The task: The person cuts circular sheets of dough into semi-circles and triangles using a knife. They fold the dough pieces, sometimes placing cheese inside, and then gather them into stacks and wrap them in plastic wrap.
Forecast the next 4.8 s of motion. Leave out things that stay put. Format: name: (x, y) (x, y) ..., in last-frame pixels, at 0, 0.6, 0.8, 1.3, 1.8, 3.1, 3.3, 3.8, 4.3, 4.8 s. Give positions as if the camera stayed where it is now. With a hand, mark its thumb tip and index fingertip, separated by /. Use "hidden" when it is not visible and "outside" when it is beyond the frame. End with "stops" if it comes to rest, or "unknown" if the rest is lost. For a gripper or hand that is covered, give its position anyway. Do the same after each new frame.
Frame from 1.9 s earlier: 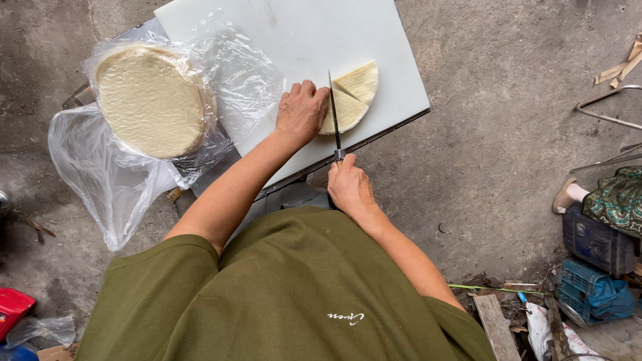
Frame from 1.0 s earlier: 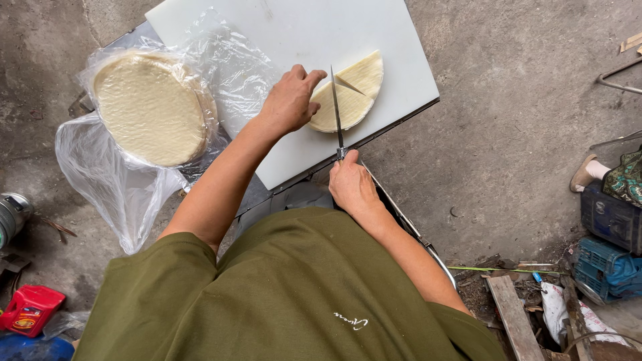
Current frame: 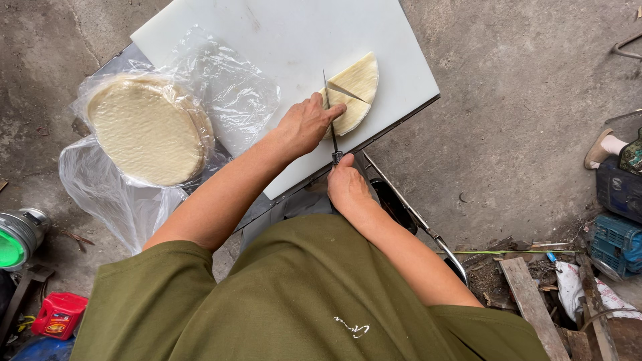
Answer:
kitchen knife with wooden handle: (333, 135) (330, 135) (328, 137) (324, 129) (323, 136) (351, 217) (380, 205) (411, 98) (332, 19) (333, 27)
stack of dough wedges: (350, 97) (350, 97) (350, 97) (350, 97) (350, 97) (350, 97) (350, 97) (340, 101) (343, 101) (345, 112)
left hand: (316, 125)/(341, 106) (311, 125)/(339, 108) (310, 126)/(339, 110) (304, 125)/(336, 109) (298, 128)/(330, 109) (311, 118)/(310, 88) (313, 111)/(303, 87) (318, 110)/(305, 91) (320, 111)/(314, 98) (326, 125)/(318, 105)
right hand: (334, 168)/(347, 170) (336, 167)/(347, 165) (331, 169)/(344, 165) (329, 174)/(340, 160) (330, 175)/(339, 165) (354, 248)/(369, 245) (373, 230)/(390, 229) (412, 127)/(429, 118) (364, 34)/(366, 15) (364, 76)/(368, 50)

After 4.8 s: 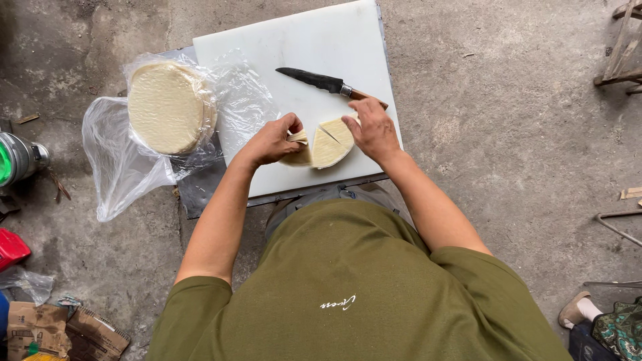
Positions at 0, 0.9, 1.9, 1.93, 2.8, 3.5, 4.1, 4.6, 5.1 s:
stack of dough wedges: (319, 143) (330, 141) (335, 140) (335, 140) (338, 132) (354, 120) (345, 122) stops
clear plastic bag: (246, 102) (246, 102) (246, 102) (246, 102) (246, 102) (246, 102) (245, 99) (247, 114) (267, 153)
left hand: (300, 147)/(299, 130) (318, 140)/(312, 125) (323, 140)/(320, 124) (323, 140)/(319, 124) (327, 126)/(321, 102) (339, 112)/(330, 96) (255, 135)/(259, 126) (216, 125)/(169, 101) (200, 129)/(159, 104)
right hand: (342, 122)/(351, 105) (331, 152)/(348, 150) (326, 147)/(333, 147) (325, 147)/(333, 146) (337, 133)/(352, 114) (354, 116)/(367, 107) (303, 126)/(316, 109) (237, 129)/(247, 133) (279, 165)/(286, 175)

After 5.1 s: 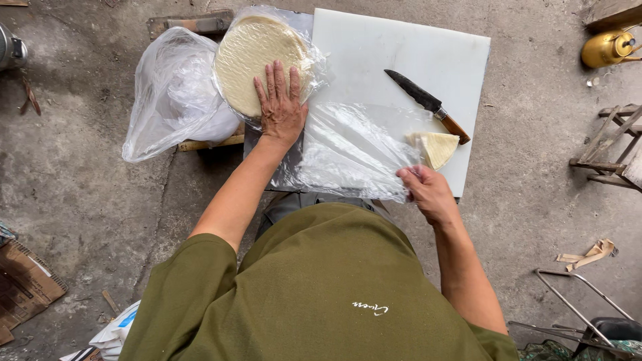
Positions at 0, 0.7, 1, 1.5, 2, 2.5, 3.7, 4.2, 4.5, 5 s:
stack of dough wedges: (435, 148) (435, 148) (435, 148) (418, 153) (424, 157) (431, 159) (486, 189) (454, 193) (456, 189) (422, 171)
clear plastic bag: (353, 150) (386, 120) (349, 125) (325, 124) (325, 124) (325, 124) (325, 124) (325, 124) (325, 124) (342, 121)
left hand: (306, 106)/(291, 68) (371, 123)/(367, 134) (375, 148)/(378, 150) (377, 164)/(392, 156) (378, 161)/(394, 147) (407, 165)/(420, 142) (488, 223)/(505, 151) (465, 201)/(460, 140) (452, 173)/(454, 144) (424, 174)/(436, 165)
right hand: (401, 171)/(399, 180) (435, 169)/(424, 175) (434, 166)/(441, 136) (429, 171)/(420, 140) (430, 175)/(422, 146) (432, 174)/(428, 148) (506, 217)/(518, 169) (535, 200)/(462, 168) (483, 195)/(461, 174) (437, 164)/(422, 156)

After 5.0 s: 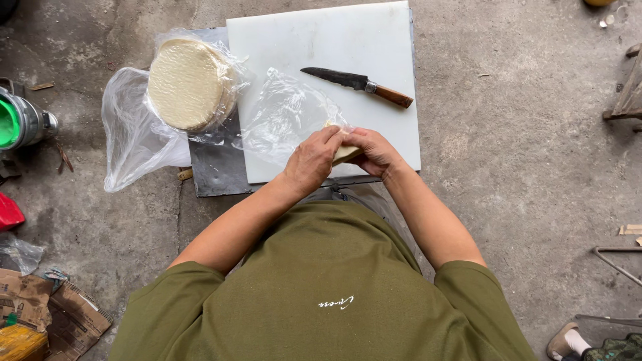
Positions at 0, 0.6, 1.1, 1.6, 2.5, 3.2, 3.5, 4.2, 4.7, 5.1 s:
stack of dough wedges: (344, 148) (317, 99) (307, 126) (310, 118) (310, 95) (325, 108) (320, 100) (316, 89) (306, 86) (300, 90)
clear plastic bag: (288, 120) (337, 127) (327, 131) (332, 125) (332, 128) (342, 134) (341, 126) (337, 118) (325, 117) (319, 120)
left hand: (329, 149)/(339, 138) (373, 173)/(397, 152) (364, 173)/(383, 149) (349, 176)/(357, 133) (276, 136)/(277, 132) (302, 121)/(298, 118) (299, 119)/(297, 118) (287, 126)/(293, 96) (283, 122)/(309, 97) (279, 125)/(304, 110)
right hand: (345, 137)/(336, 134) (337, 99)/(326, 82) (317, 128)/(324, 122) (329, 106)/(332, 103) (312, 100)/(333, 93) (331, 130)/(345, 118) (330, 130)/(337, 113) (317, 125)/(308, 110) (309, 137)/(301, 117) (315, 138)/(301, 119)

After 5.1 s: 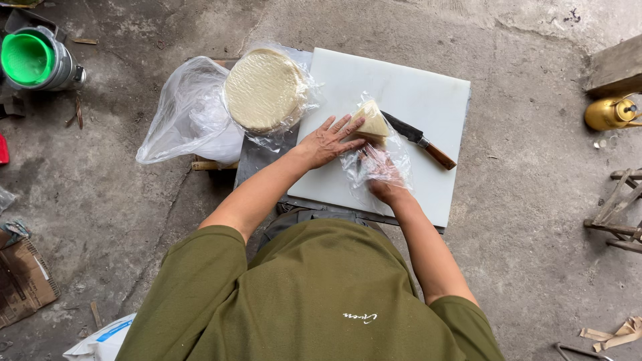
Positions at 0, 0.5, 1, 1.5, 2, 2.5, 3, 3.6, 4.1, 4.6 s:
clear plastic bag: (375, 152) (386, 154) (386, 154) (386, 154) (386, 154) (386, 154) (386, 154) (386, 154) (375, 171) (379, 162)
round dough sheet: (263, 89) (263, 89) (263, 89) (263, 89) (271, 77) (263, 41) (343, 161) (270, 147) (257, 166) (250, 176)
clear plastic bag: (267, 88) (267, 88) (267, 88) (267, 88) (276, 77) (267, 41) (343, 161) (279, 147) (265, 164) (256, 175)
left hand: (337, 145)/(365, 140) (295, 122)/(288, 97) (327, 159)/(335, 143) (304, 109)/(296, 86) (291, 90)/(289, 82) (225, 30)/(233, 13) (300, 150)/(306, 137) (234, 148)/(233, 137) (223, 170)/(222, 160) (218, 188)/(216, 179)
right hand: (367, 167)/(360, 146) (414, 202)/(414, 198) (363, 153)/(361, 134) (358, 167)/(361, 154) (389, 193)/(396, 184) (409, 205)/(419, 195) (378, 176)/(370, 163) (354, 175)/(368, 156) (370, 149)/(364, 115) (374, 139)/(373, 109)

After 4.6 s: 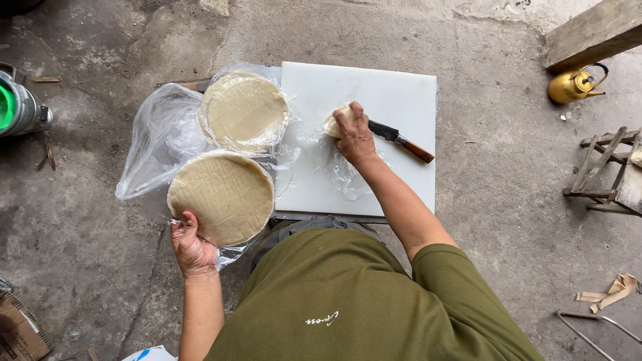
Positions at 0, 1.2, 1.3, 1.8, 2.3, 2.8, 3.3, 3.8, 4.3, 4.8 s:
stack of dough wedges: (339, 120) (299, 96) stops
clear plastic bag: (347, 165) (325, 121) stops
round dough sheet: (222, 199) (221, 159) (228, 152) (230, 166) (211, 190) (234, 206) (239, 205) (279, 200) (243, 130) (246, 139)
clear plastic bag: (228, 197) (231, 156) (236, 151) (239, 163) (218, 184) (238, 199) (254, 198) (292, 200) (248, 131) (251, 139)
left hand: (188, 215)/(186, 205) (196, 154)/(195, 150) (201, 142)/(192, 141) (291, 144)/(295, 149) (274, 155)/(277, 156) (302, 168)/(298, 164) (373, 222)/(375, 209) (270, 167)/(278, 162) (317, 173)/(275, 135) (283, 146)/(286, 145)
right hand: (338, 144)/(332, 116) (305, 140)/(306, 143) (308, 141)/(309, 150) (290, 160)/(306, 164) (292, 185)/(282, 182) (312, 199)/(302, 194) (256, 195)/(251, 152) (314, 155)/(294, 149) (305, 147)/(283, 136) (302, 144)/(299, 148)

